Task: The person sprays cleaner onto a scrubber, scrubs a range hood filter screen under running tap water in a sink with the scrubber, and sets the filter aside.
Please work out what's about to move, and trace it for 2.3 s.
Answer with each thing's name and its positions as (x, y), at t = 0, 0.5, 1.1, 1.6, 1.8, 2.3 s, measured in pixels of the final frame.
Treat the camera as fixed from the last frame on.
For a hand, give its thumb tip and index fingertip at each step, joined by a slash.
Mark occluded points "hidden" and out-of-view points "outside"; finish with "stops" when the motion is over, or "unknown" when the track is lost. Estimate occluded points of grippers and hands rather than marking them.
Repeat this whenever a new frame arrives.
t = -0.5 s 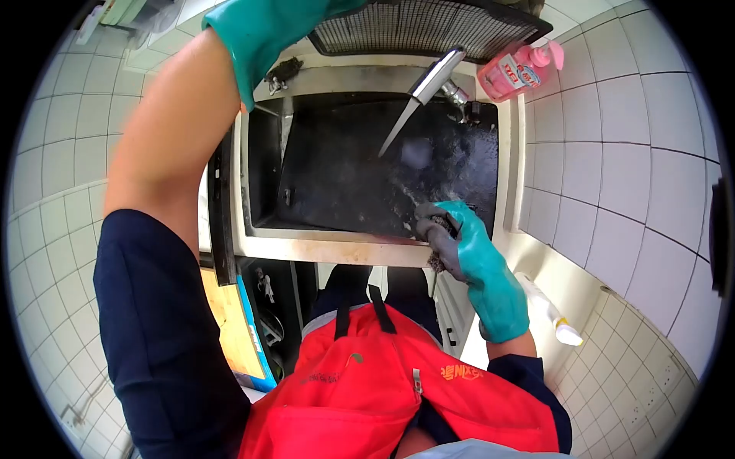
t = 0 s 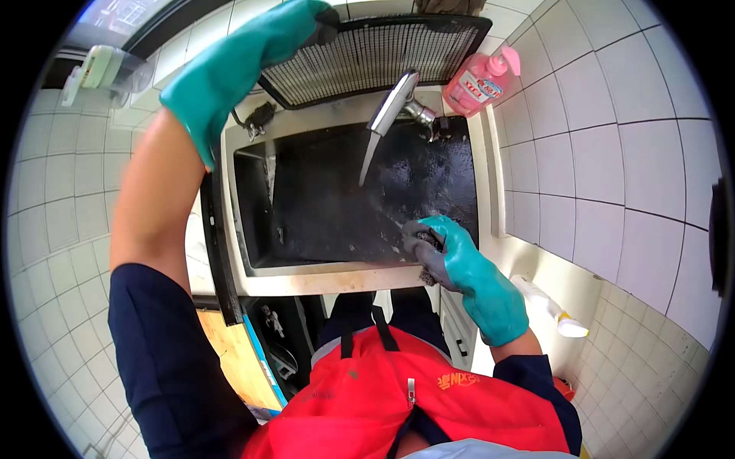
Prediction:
steel wool scrubber: (428, 247) (435, 241) (435, 242) (437, 247) (441, 246) (465, 243)
left hand: (328, 30)/(335, 25) (328, 49)/(332, 34) (314, 44)/(325, 30) outside outside outside
right hand: (417, 246)/(412, 234) (419, 242)/(416, 227) (420, 244)/(417, 227) (421, 250)/(418, 233) (428, 249)/(425, 231) (452, 244)/(448, 226)

